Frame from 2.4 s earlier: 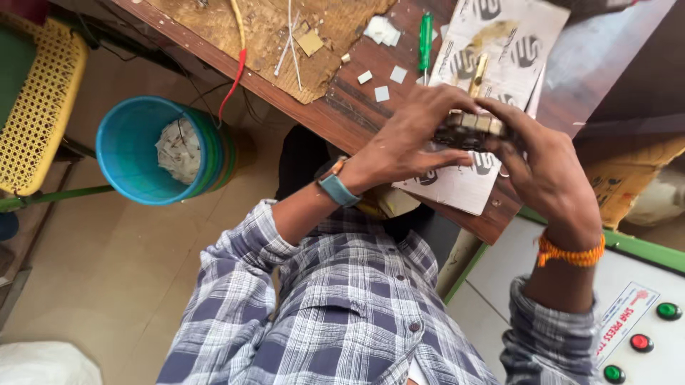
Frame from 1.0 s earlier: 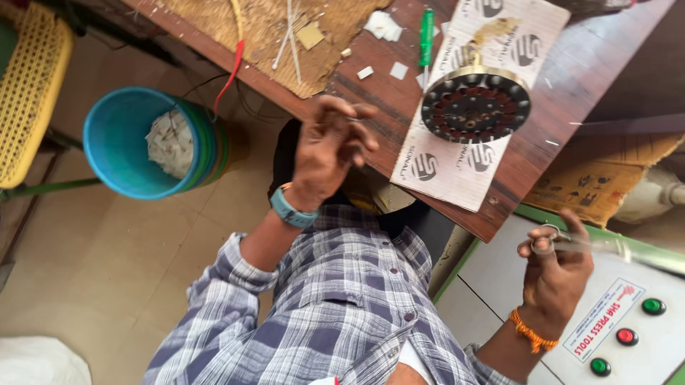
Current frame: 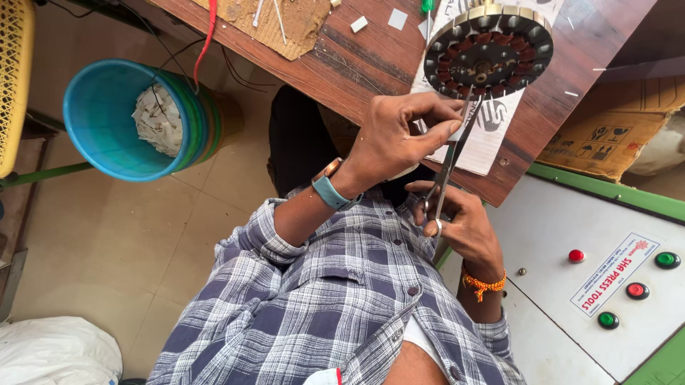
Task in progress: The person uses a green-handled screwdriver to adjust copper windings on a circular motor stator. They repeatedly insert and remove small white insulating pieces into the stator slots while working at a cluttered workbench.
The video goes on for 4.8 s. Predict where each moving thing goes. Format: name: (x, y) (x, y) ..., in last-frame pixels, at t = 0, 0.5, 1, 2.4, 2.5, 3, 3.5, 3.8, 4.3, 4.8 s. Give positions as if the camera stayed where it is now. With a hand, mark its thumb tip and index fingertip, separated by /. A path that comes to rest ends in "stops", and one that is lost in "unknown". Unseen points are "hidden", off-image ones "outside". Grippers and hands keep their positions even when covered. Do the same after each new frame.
steel scissors: (448, 166) (467, 176) (473, 148) (564, 99) (563, 62) (552, 59) stops
small white insulating piece: (455, 130) (454, 119) (456, 115) (403, 118) (394, 120) (415, 153) (430, 157) (436, 147) (466, 160) (463, 135)
left hand: (454, 125)/(456, 122) (449, 110)/(452, 105) (444, 119)/(457, 91) (401, 115)/(400, 110) (398, 120)/(402, 102) (403, 148)/(402, 135) (422, 145)/(424, 141) (425, 144)/(421, 143) (452, 159)/(456, 145) (453, 133)/(457, 126)
right hand: (418, 232)/(412, 189) (431, 219)/(426, 198) (420, 212)/(422, 170) (561, 131)/(584, 101) (559, 110)/(576, 79) (419, 144)/(424, 127) (436, 149)/(437, 143) (436, 144)/(438, 131) (466, 155)/(471, 153) (456, 136)/(463, 119)

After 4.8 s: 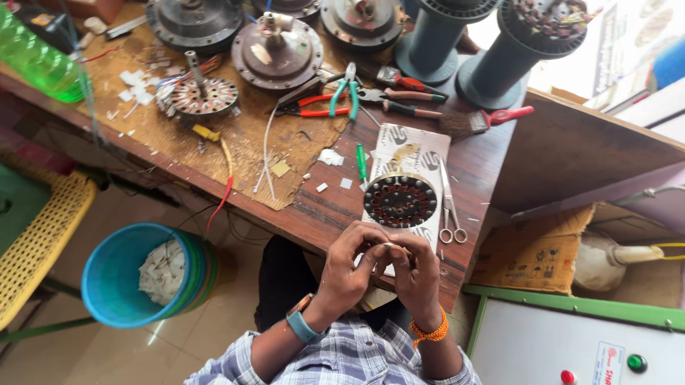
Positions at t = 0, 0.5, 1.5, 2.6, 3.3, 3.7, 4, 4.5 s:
circular motor stator with dark copper windings and shaft: (399, 199) (399, 199) (399, 199) (399, 199) (399, 199) (411, 201) (419, 207) (420, 208)
small white insulating piece: (387, 246) (368, 251) (372, 256) (377, 265) (427, 248) (455, 238) (441, 220) (428, 219)
left hand: (384, 246)/(385, 242) (362, 253)/(364, 247) (365, 258)/(362, 254) (370, 276)/(374, 255) (390, 272)/(383, 265) (413, 201)/(408, 166) (417, 214)/(415, 192) (424, 218)/(428, 199)
right hand: (394, 251)/(396, 240) (378, 253)/(377, 244) (378, 256)/(376, 248) (387, 260)/(389, 258) (401, 268)/(398, 270) (454, 236)/(461, 238) (446, 217)/(452, 219) (440, 220)/(437, 216)

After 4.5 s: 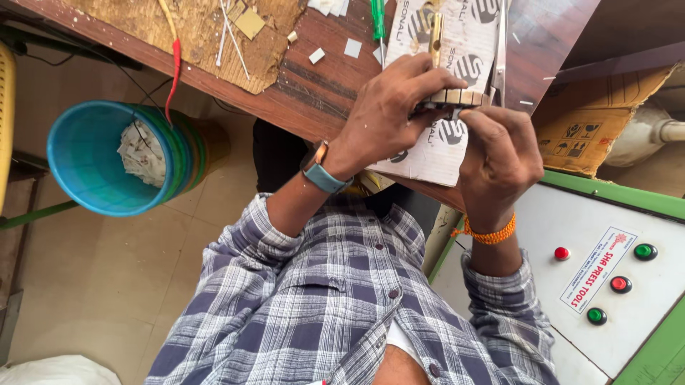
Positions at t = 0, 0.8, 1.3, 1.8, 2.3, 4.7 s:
circular motor stator with dark copper windings and shaft: (447, 99) (435, 101) (430, 107) (428, 126) (424, 129) (418, 135)
green-handled screwdriver: (378, 18) (378, 18) (378, 18) hidden hidden (527, 69)
left hand: (450, 111)/(460, 81) (436, 106)/(453, 85) (438, 115)/(447, 88) (429, 149)/(432, 97) (425, 150)/(424, 111) (430, 166)/(427, 129)
right hand: (473, 114)/(472, 109) (466, 115)/(463, 116) (441, 116)/(443, 118) (424, 145)/(449, 110) (420, 143)/(447, 113) (597, 101)/(614, 99)

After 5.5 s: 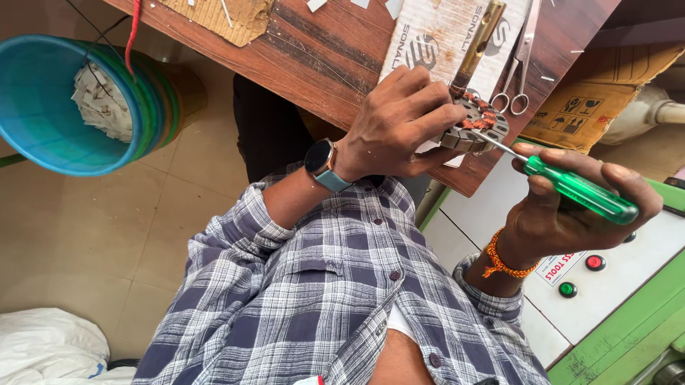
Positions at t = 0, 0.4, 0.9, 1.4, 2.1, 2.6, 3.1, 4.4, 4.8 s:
circular motor stator with dark copper windings and shaft: (469, 124) (458, 128) (441, 130) (446, 119) (467, 107) (480, 84) (460, 92) (450, 88) (434, 84)
green-handled screwdriver: (573, 187) (559, 188) (514, 183) (537, 118) (635, 150) (612, 124) (581, 108) (545, 121) (658, 125)
left hand: (462, 154)/(463, 116) (462, 154)/(466, 114) (462, 153)/(478, 113) (454, 127)/(472, 89) (442, 123)/(468, 91) (445, 101)/(477, 56) (437, 108)/(463, 66) (436, 100)/(477, 40) (428, 89)/(443, 53)
right hand: (542, 178)/(615, 171) (537, 175)/(598, 165) (502, 152)/(533, 152) (514, 98)/(533, 86) (630, 160)/(623, 134) (564, 120)/(564, 95) (531, 104)/(539, 77) (504, 105)/(518, 90) (626, 90)/(615, 65)

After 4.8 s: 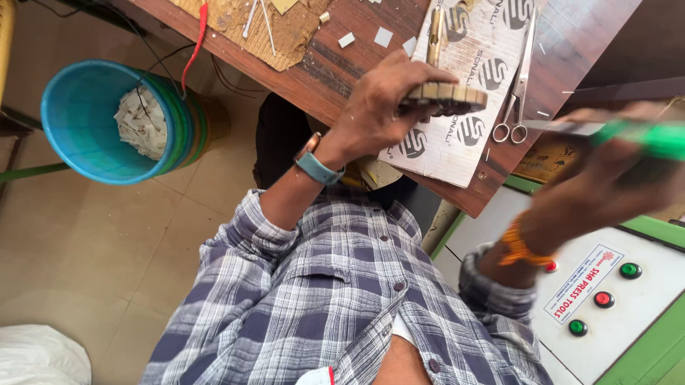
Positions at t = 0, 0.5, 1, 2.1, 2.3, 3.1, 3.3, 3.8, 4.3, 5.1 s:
circular motor stator with dark copper windings and shaft: (443, 99) (453, 86) (469, 79) (450, 100) stops
steel scissors: (520, 86) (520, 86) (520, 86) (512, 81) (518, 91) (508, 211) (433, 180) (410, 172) (414, 173) (442, 163)
green-handled screwdriver: (634, 135) (446, 13) stops
small white insulating piece: (383, 36) (383, 36) (383, 36) (383, 36) (383, 36) (345, 107) (414, 138) (408, 136) (411, 134) (382, 106)
left hand: (437, 108)/(451, 77) (443, 100)/(453, 62) (450, 103)/(466, 58) (430, 47)/(424, 0) (388, 54)/(379, 19) (344, 114)/(348, 97) (398, 132)/(407, 124) (406, 128)/(409, 130) (407, 128)/(408, 130) (389, 111)/(388, 106)
right hand: (612, 111)/(603, 91) (546, 65)/(545, 52) (476, 105)/(478, 97) (490, 117)/(508, 119) (500, 135)/(510, 136) (467, 221)/(468, 207) (404, 236)/(403, 202) (387, 234)/(384, 194) (390, 239)/(385, 198) (397, 224)/(400, 189)

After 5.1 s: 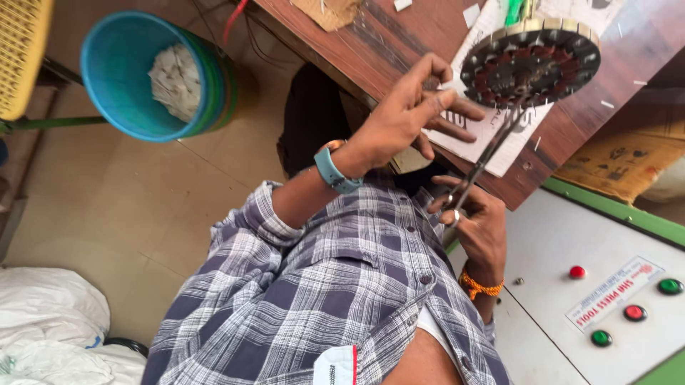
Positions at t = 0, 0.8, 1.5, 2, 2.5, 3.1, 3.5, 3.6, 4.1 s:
steel scissors: (487, 158) (461, 165) (610, 159) (598, 66) stops
small white insulating piece: (444, 88) (465, 133) (438, 104) (423, 161) (421, 141) (442, 156) (455, 149) (457, 161) hidden
left hand: (451, 94)/(448, 90) (465, 127)/(462, 121) (431, 105)/(433, 103) (415, 162)/(413, 154) (421, 151)/(423, 146) (435, 158)/(433, 149) (444, 161)/(451, 145) (448, 166)/(453, 152) (433, 181)/(446, 161)
right hand: (432, 213)/(437, 182) (427, 229)/(426, 189) (560, 180)/(583, 152) (474, 152)/(479, 133) (436, 154)/(440, 143) (446, 156)/(444, 145) (454, 148)/(453, 143) (460, 159)/(461, 151) (455, 165)/(462, 160)

